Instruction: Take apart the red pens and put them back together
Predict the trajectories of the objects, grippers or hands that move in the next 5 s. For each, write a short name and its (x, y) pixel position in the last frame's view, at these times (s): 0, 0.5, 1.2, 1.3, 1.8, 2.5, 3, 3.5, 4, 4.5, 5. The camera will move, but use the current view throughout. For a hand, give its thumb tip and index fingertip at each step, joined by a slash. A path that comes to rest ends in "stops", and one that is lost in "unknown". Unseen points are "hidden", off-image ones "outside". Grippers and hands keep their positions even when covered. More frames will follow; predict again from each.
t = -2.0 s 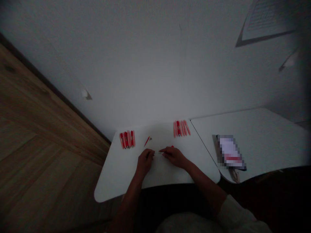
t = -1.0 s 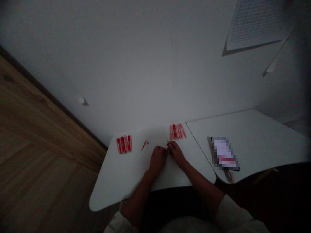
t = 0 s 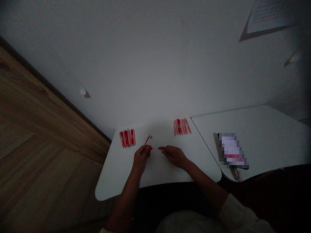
red pen grip section: (150, 149) (153, 150) (157, 151) (157, 151) (158, 152) (160, 145) (159, 147) (158, 147) (159, 146) stops
thin red ink refill: (147, 140) (147, 140) (147, 140) (147, 140) (147, 140) (147, 140) (147, 139) (145, 140) (142, 144) (146, 143) (143, 145)
left hand: (149, 148)/(150, 147) (152, 150)/(153, 148) (155, 151)/(156, 148) (155, 151)/(155, 148) (156, 153)/(155, 151) (148, 142)/(144, 139) (147, 141)/(144, 141) (142, 144)/(141, 144) (143, 149)/(140, 151) (145, 148)/(145, 147) (141, 150)/(139, 148)

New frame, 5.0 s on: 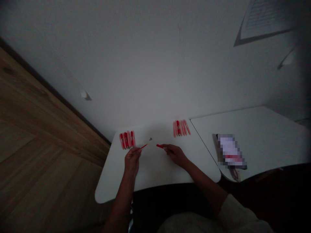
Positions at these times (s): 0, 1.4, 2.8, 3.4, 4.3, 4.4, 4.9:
thin red ink refill: (143, 146) (146, 150) (154, 147) hidden hidden hidden hidden
left hand: (141, 151)/(139, 149) (142, 153)/(140, 152) (152, 148)/(154, 147) (155, 149)/(155, 147) (150, 141)/(151, 136) (150, 141)/(151, 136) (147, 142)/(149, 140)

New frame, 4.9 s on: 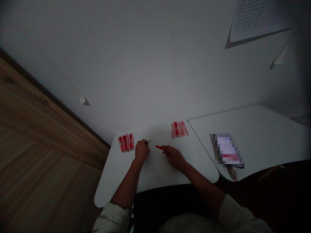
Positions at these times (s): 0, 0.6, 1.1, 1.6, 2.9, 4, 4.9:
left hand: (146, 144)/(148, 143) (144, 154)/(148, 150) (158, 152)/(158, 151) (161, 153)/(162, 151) (154, 149)/(154, 147) (154, 150)/(155, 148) (150, 144)/(150, 144)

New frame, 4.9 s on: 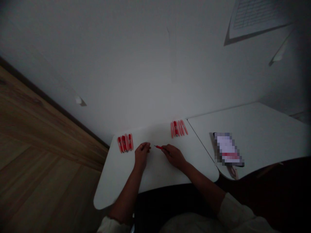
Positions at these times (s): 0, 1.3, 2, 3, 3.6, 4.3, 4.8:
small metal pen tip: (150, 144) (155, 148) hidden hidden hidden hidden hidden
left hand: (150, 144)/(150, 144) (155, 148)/(155, 147) (155, 148)/(157, 146) (155, 149)/(156, 146) (154, 148)/(155, 146) (155, 149)/(157, 147) (154, 147)/(155, 144)
right hand: (163, 150)/(161, 149) (163, 152)/(160, 150) (162, 152)/(161, 153) (161, 154)/(163, 152) (162, 152)/(161, 152) (162, 153)/(162, 158) (161, 151)/(160, 155)

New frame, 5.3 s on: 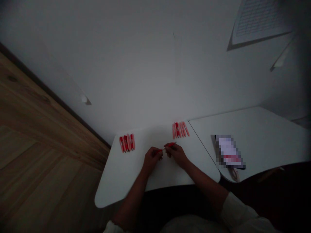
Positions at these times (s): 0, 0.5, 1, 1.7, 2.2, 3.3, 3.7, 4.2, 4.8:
red and clear pen barrel: (170, 145) (163, 152) (164, 153) (163, 153) (163, 153) (170, 130) stops
red pen cap: (158, 151) (148, 147) (149, 146) (149, 148) (149, 147) (170, 125) stops
left hand: (162, 153)/(161, 152) (150, 146)/(146, 144) (150, 146)/(146, 144) (151, 146)/(147, 146) (151, 146)/(147, 146) (172, 129)/(170, 131) (167, 129)/(168, 130) (140, 145)/(137, 140) (139, 146)/(136, 140)
right hand: (167, 147)/(166, 146) (163, 154)/(163, 152) (162, 154)/(163, 154) (163, 154)/(163, 153) (163, 154)/(163, 154) (171, 145)/(169, 147) (170, 145)/(169, 148) (168, 148)/(167, 151) (169, 147)/(168, 150)

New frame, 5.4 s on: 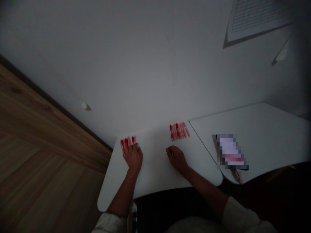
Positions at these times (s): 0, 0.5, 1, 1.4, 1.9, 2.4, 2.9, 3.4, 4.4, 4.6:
translucent light red pen: (136, 142) (145, 141) (161, 151) (157, 154) (158, 154) (159, 154) (159, 151) (159, 156) (160, 153) (160, 152)
left hand: (139, 148)/(138, 143) (143, 148)/(143, 145) (156, 153)/(153, 150) (150, 149)/(150, 147) (152, 150)/(154, 148) (153, 150)/(155, 148) (153, 151)/(154, 149) (158, 158)/(157, 158) (157, 153)/(158, 156) (158, 154)/(158, 153)
right hand: (168, 150)/(168, 152) (167, 150)/(167, 152) (167, 149)/(166, 147) (162, 158)/(160, 155) (162, 155)/(159, 157) (163, 156)/(160, 157) (164, 154)/(162, 153) (163, 157)/(163, 156) (164, 156)/(164, 154) (165, 155)/(165, 153)

